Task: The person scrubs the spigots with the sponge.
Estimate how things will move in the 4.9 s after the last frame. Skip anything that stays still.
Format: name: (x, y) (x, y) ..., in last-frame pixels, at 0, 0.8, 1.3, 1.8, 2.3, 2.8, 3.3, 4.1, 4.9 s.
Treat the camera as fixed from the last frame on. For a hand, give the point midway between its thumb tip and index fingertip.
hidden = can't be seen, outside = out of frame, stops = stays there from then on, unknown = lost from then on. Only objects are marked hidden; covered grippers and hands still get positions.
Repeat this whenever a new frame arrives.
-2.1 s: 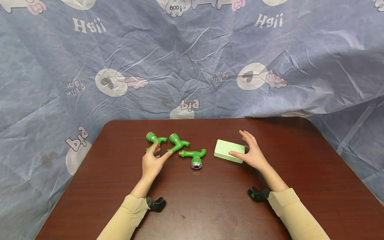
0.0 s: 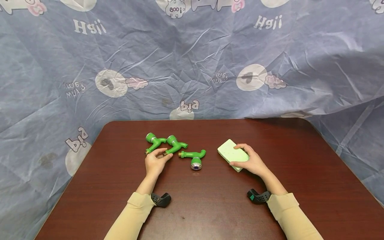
green plastic spigot: (176, 145) (178, 146) (178, 147) (177, 143) (187, 142) (197, 139) (200, 139) (199, 144) (199, 129)
pale green sponge: (233, 155) (233, 151) (233, 152) (229, 149) (225, 147) (222, 143) (221, 143) (217, 145) (207, 150)
left hand: (173, 151) (174, 151) (174, 152) (171, 148) (180, 145) (187, 142) (192, 144) stops
right hand: (237, 155) (242, 151) (241, 152) (237, 150) (234, 146) (231, 140) (228, 140) (223, 144) (214, 149)

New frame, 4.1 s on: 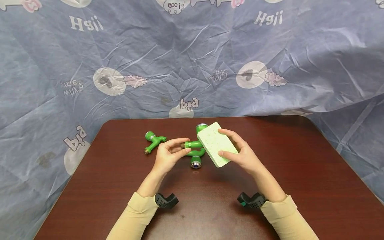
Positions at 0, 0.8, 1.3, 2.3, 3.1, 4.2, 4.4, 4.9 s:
green plastic spigot: (199, 143) (198, 127) (194, 137) (198, 137) (196, 132) (195, 134) (198, 137) (197, 137)
pale green sponge: (217, 144) (207, 149) (214, 143) (223, 136) (211, 149) (222, 139) (227, 138) (229, 141)
left hand: (193, 145) (191, 143) (189, 141) (189, 141) (190, 142) (186, 140) stops
right hand: (223, 142) (214, 148) (221, 141) (231, 134) (218, 147) (230, 136) (234, 134) (235, 136)

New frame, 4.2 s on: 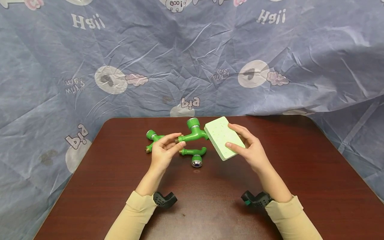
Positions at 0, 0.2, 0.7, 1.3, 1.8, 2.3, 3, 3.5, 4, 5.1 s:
green plastic spigot: (196, 133) (199, 136) (198, 136) (200, 136) (198, 136) (198, 137) (200, 141) (198, 140) (195, 137) (192, 137)
pale green sponge: (224, 138) (228, 137) (230, 140) (230, 140) (231, 140) (230, 139) (231, 137) (228, 140) (230, 139) (213, 144)
right hand: (232, 135) (235, 133) (237, 135) (237, 135) (238, 134) (237, 134) (239, 132) (236, 134) (238, 134) (221, 141)

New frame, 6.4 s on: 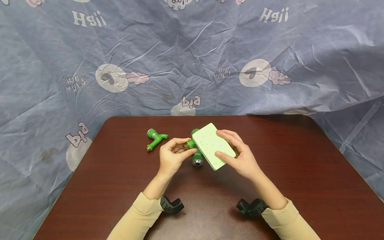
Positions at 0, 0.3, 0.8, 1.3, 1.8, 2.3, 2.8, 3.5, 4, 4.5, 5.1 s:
green plastic spigot: (193, 143) (195, 137) (197, 137) (195, 134) (198, 135) (199, 136) (200, 137) (202, 137) (202, 136) (200, 135) (198, 138)
pale green sponge: (213, 146) (224, 139) (226, 138) (230, 136) (230, 137) (226, 141) (227, 142) (229, 141) (229, 141) (233, 137) (222, 144)
left hand: (197, 145) (194, 144) (195, 144) (188, 139) (188, 139) (187, 137) (188, 137) (190, 139) (190, 139) (188, 138) (193, 141)
right hand: (222, 143) (231, 136) (233, 135) (238, 132) (236, 133) (233, 138) (233, 140) (234, 138) (234, 138) (241, 135) (231, 143)

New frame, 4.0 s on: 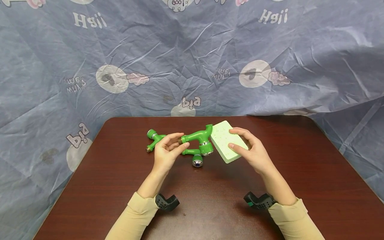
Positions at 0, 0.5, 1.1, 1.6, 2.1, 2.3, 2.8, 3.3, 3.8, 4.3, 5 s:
green plastic spigot: (202, 137) (200, 135) (198, 138) (192, 145) (199, 137) (200, 136) (200, 136) (201, 136) (201, 137) (198, 136) (196, 133)
pale green sponge: (229, 141) (233, 137) (222, 145) (215, 149) (223, 148) (226, 145) (230, 143) (230, 143) (227, 145) (222, 147) (224, 148)
left hand: (190, 139) (188, 138) (193, 141) (199, 146) (192, 140) (189, 139) (188, 138) (188, 138) (192, 140) (191, 140) (185, 137)
right hand: (234, 139) (240, 136) (230, 144) (223, 148) (230, 146) (234, 143) (238, 140) (238, 141) (235, 142) (230, 145) (231, 147)

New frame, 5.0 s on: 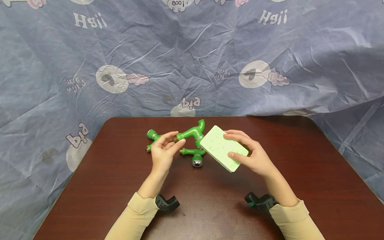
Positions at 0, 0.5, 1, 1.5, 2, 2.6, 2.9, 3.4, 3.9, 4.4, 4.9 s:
green plastic spigot: (196, 133) (196, 133) (200, 136) (199, 136) (200, 137) (201, 137) (201, 138) (201, 139) (200, 139) (199, 142) (194, 142)
pale green sponge: (224, 148) (221, 148) (229, 143) (228, 144) (228, 144) (229, 143) (230, 143) (229, 143) (233, 140) (227, 144) (220, 148)
left hand: (185, 137) (186, 137) (187, 137) (187, 138) (188, 138) (190, 139) (192, 140) stops
right hand: (231, 147) (229, 147) (237, 141) (236, 142) (235, 140) (236, 139) (238, 139) (237, 139) (242, 136) (236, 141) (229, 147)

